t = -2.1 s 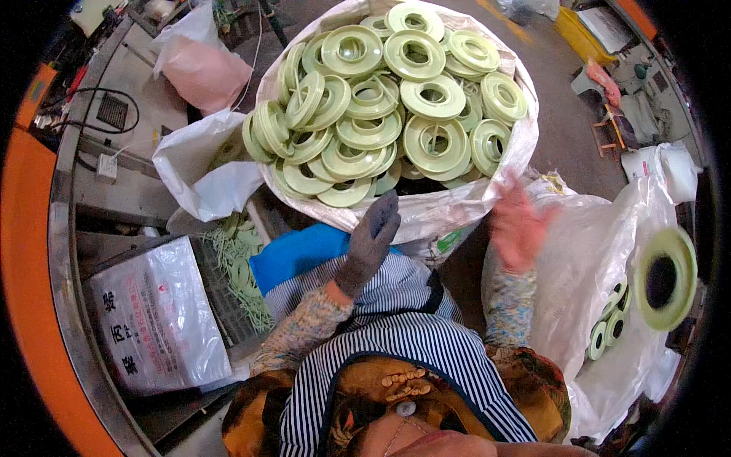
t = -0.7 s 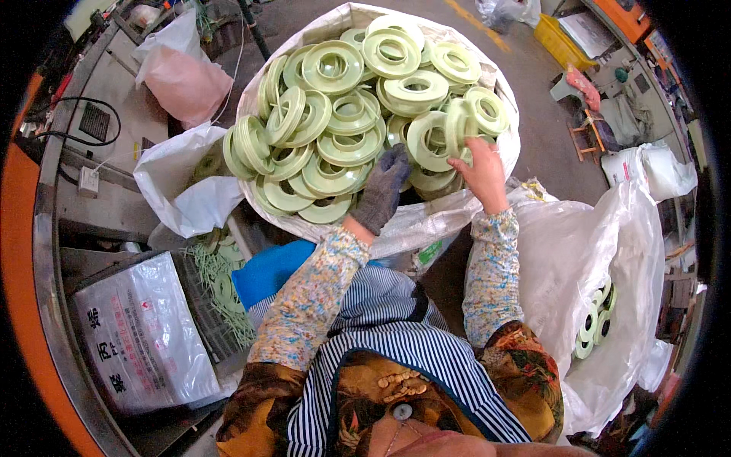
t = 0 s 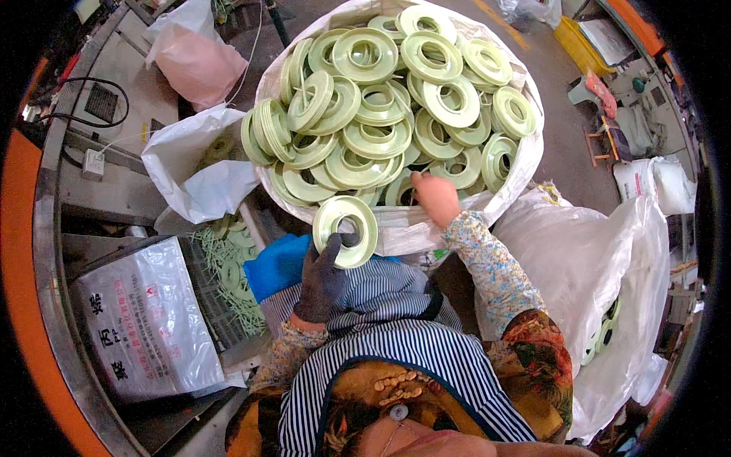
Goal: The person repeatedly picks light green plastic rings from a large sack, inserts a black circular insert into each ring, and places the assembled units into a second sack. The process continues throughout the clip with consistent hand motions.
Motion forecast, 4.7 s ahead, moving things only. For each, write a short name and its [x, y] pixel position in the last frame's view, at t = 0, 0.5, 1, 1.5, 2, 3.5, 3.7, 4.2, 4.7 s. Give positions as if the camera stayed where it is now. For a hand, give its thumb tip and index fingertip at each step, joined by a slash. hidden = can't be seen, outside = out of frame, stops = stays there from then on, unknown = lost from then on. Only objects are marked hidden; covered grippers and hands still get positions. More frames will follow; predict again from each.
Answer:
light green plastic ring: [345, 232] [354, 235] [351, 236] [355, 241] [378, 240] [383, 240] [382, 244] [384, 249] [549, 245]
light green plastic ring: hidden [425, 82] [402, 31] stops
black circular insert: hidden hidden hidden hidden [395, 251] [396, 246] [395, 243] [396, 253] [549, 242]
left hand: [342, 257]/[342, 236] [351, 258]/[356, 238] [346, 260]/[345, 238] [359, 257]/[349, 233] [384, 267]/[381, 236] [367, 244]/[374, 222] [374, 256]/[372, 230] [368, 265]/[370, 240] [357, 246]/[351, 223]
right hand: [420, 191]/[417, 180] [454, 103]/[461, 87] [427, 192]/[427, 189] [412, 196]/[410, 188] [394, 245]/[389, 219] [390, 245]/[398, 229] [389, 254]/[398, 220] [390, 272]/[394, 225] [521, 210]/[490, 193]

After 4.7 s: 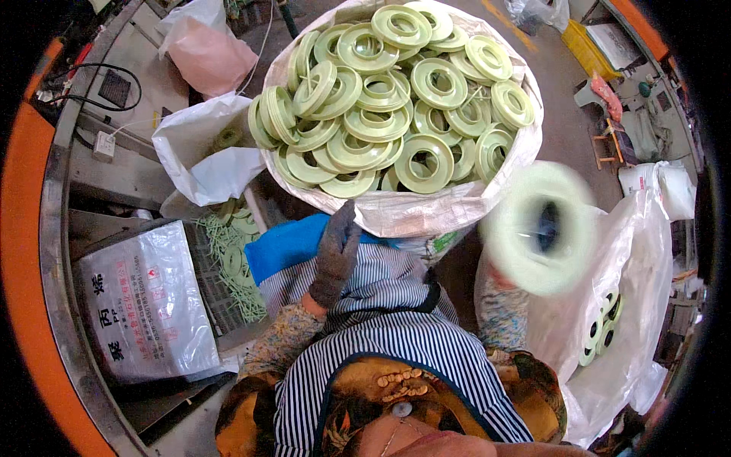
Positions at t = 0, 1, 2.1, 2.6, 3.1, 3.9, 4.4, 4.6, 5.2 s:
light green plastic ring: [424, 163] [359, 228] [351, 216] [355, 222] [392, 216] [376, 215] [373, 227] [375, 225] [375, 218]
light green plastic ring: hidden [415, 165] [427, 93] stops
black circular insert: hidden hidden hidden hidden hidden [407, 211] [392, 226] [394, 228] [394, 219]
left hand: [355, 227]/[349, 205] [357, 255]/[358, 233] [349, 240]/[347, 218] [353, 238]/[350, 214] [384, 236]/[382, 205] [374, 234]/[367, 204] [368, 251]/[375, 215] [368, 251]/[379, 218] [371, 236]/[377, 210]
right hand: [517, 193]/[486, 177] [439, 179]/[441, 164] [421, 183]/[415, 174] [432, 178]/[425, 166] [447, 159]/[444, 151] [424, 198]/[418, 179] [390, 254]/[392, 195] [397, 253]/[387, 197] [387, 235]/[398, 192]

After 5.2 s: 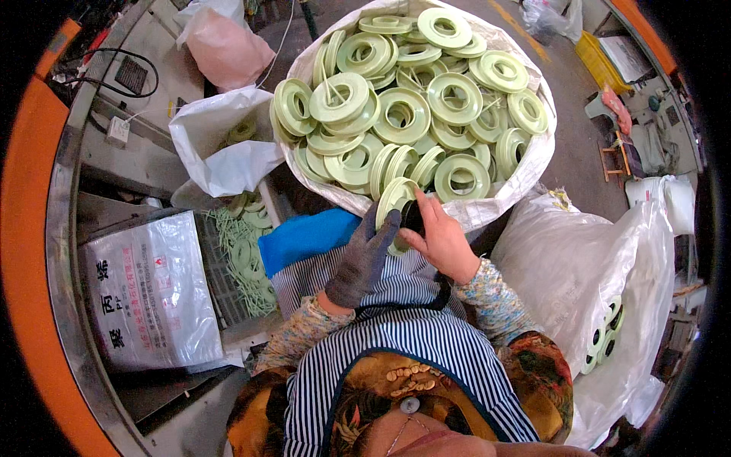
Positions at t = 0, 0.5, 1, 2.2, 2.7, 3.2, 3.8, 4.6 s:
light green plastic ring: [396, 214] [666, 286] hidden hidden hidden hidden hidden hidden
light green plastic ring: [400, 165] [400, 165] [395, 166] [354, 167] [366, 174] [364, 193] [376, 196] [393, 208]
black circular insert: hidden hidden hidden hidden hidden hidden [435, 183] [407, 218]
left hand: [388, 233]/[396, 208] [396, 217]/[390, 193] [417, 183]/[417, 154] [335, 182]/[328, 171] [337, 189]/[343, 170] [338, 197]/[345, 183] [374, 215]/[370, 195] [385, 237]/[399, 215]
right hand: [404, 233]/[416, 191] [541, 195]/[516, 167] [464, 194]/[462, 176] [423, 200]/[424, 197] [413, 202]/[408, 194] [409, 205]/[405, 198] [439, 207]/[446, 196] [408, 244]/[402, 196]

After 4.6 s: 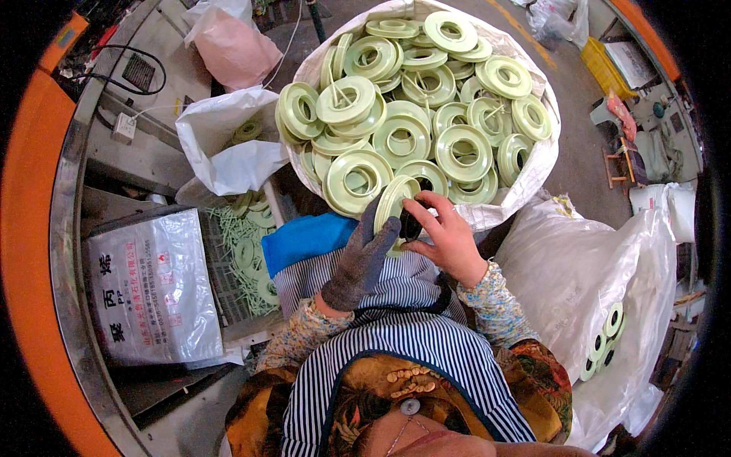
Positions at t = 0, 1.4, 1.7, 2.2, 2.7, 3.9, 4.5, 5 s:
light green plastic ring: [421, 183] [426, 174] [391, 121] [365, 172] [355, 193] [372, 195] [381, 203] [382, 203]
left hand: [388, 240]/[401, 218] [416, 174]/[422, 146] [378, 152]/[374, 124] [359, 196]/[349, 178] [331, 197]/[341, 178] [377, 221]/[369, 188] [376, 226]/[381, 199] [379, 227]/[367, 193]
right hand: [410, 247]/[405, 200] [446, 208]/[442, 200] [416, 208]/[413, 199] [418, 203]/[413, 191] [419, 195]/[421, 194] [403, 231]/[398, 174] [417, 231]/[385, 198] [390, 240]/[401, 184]

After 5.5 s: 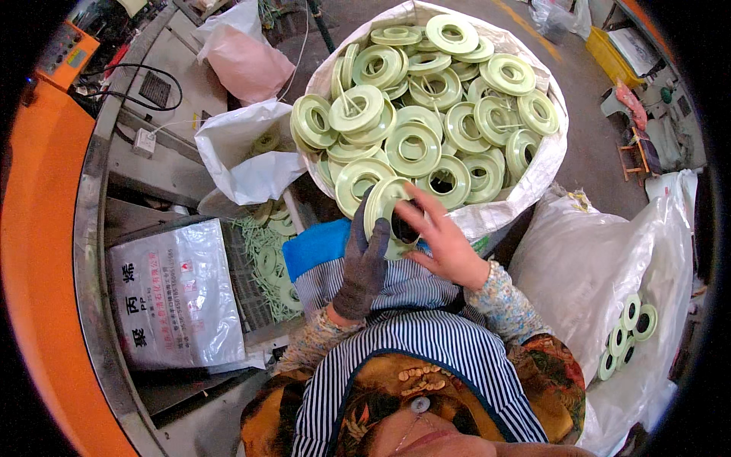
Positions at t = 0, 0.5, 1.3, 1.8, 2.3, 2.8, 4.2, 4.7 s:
light green plastic ring: [442, 182] [442, 182] [442, 182] [442, 182] [459, 206] [372, 222] [406, 224] [405, 223]
light green plastic ring: [392, 216] [395, 214] [403, 218] [686, 317] hidden hidden hidden hidden
black circular insert: [407, 221] [411, 221] [417, 222] [686, 315] hidden hidden hidden hidden
left hand: [394, 233]/[376, 196] [403, 242]/[379, 196] [408, 247]/[397, 200] [444, 239]/[442, 213] [429, 260]/[431, 227] [375, 255]/[364, 224] [388, 248]/[389, 225] [397, 237]/[394, 208]
right hand: [407, 245]/[409, 196] [405, 251]/[419, 192] [416, 226]/[414, 206] [546, 201]/[523, 162] [477, 206]/[485, 186] [430, 208]/[431, 206] [427, 253]/[410, 203] [417, 253]/[421, 197]

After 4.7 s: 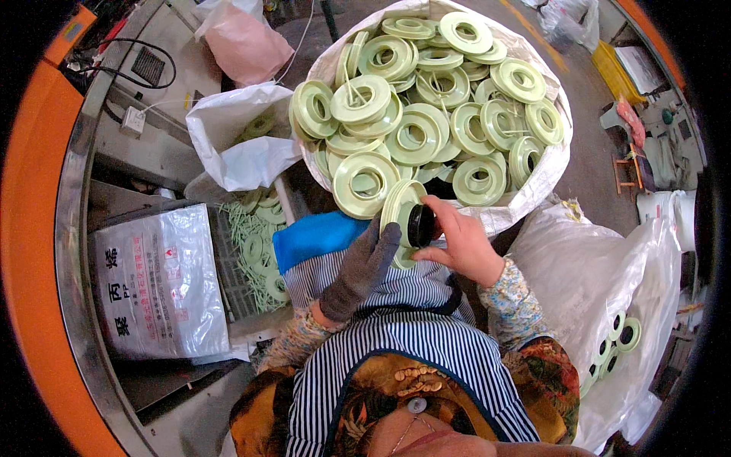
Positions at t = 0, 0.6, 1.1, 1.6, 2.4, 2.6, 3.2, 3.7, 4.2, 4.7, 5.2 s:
light green plastic ring: [404, 223] [470, 209] [631, 358] hidden hidden hidden hidden hidden hidden hidden hidden
light green plastic ring: [365, 184] [365, 184] [367, 186] [368, 193] [388, 209] [392, 209] [395, 204] [593, 205] hidden hidden hidden
light green plastic ring: hidden hidden hidden hidden [362, 183] [362, 183] [362, 183] [362, 183] [368, 185] [349, 200] [381, 211]
black circular insert: [421, 225] [467, 208] [632, 358] hidden hidden hidden hidden hidden hidden hidden hidden
black circular insert: hidden hidden hidden [427, 190] [403, 211] [406, 213] [408, 210] [599, 205] hidden hidden hidden
black circular insert: hidden hidden hidden hidden hidden hidden hidden hidden hidden [431, 188] [400, 207]
left hand: [397, 237]/[395, 207] [379, 235]/[367, 204] [349, 202]/[324, 181] [341, 182]/[335, 173] [382, 213]/[383, 182] [383, 212]/[382, 181] [387, 207]/[383, 174] [359, 221]/[337, 192] [357, 210]/[348, 196] [338, 205]/[339, 189] [381, 228]/[374, 195]
right hand: [416, 255]/[425, 198] [506, 219]/[479, 201] [433, 203]/[431, 199] [443, 197]/[442, 193] [409, 235]/[402, 194] [415, 237]/[398, 196] [406, 233]/[409, 186] [579, 216]/[555, 181] [432, 202]/[434, 202] [438, 190]/[430, 181] [409, 230]/[407, 206]

